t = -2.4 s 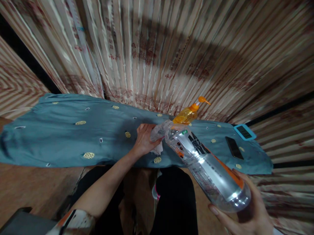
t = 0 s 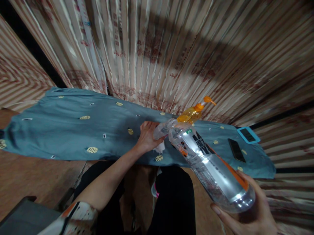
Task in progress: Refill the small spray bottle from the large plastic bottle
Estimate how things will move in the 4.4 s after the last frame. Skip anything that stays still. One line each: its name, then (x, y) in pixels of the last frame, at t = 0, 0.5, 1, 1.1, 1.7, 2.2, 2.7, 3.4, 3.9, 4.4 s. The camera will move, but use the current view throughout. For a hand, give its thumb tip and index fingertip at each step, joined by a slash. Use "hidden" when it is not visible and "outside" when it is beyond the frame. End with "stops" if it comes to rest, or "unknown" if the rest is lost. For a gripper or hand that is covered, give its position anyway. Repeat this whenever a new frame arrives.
large clear plastic bottle with silver and orange label: (211, 170) (209, 170) (206, 169) (205, 169) (202, 166) (202, 166) (201, 165) (201, 169) (200, 167) (199, 167)
right hand: (210, 199)/(240, 173) (210, 197)/(237, 173) (208, 196)/(233, 174) (206, 195)/(231, 173) (203, 194)/(224, 171) (207, 199)/(223, 170) (204, 195)/(221, 169) (206, 194)/(226, 174) (207, 198)/(222, 175) (209, 196)/(221, 176)

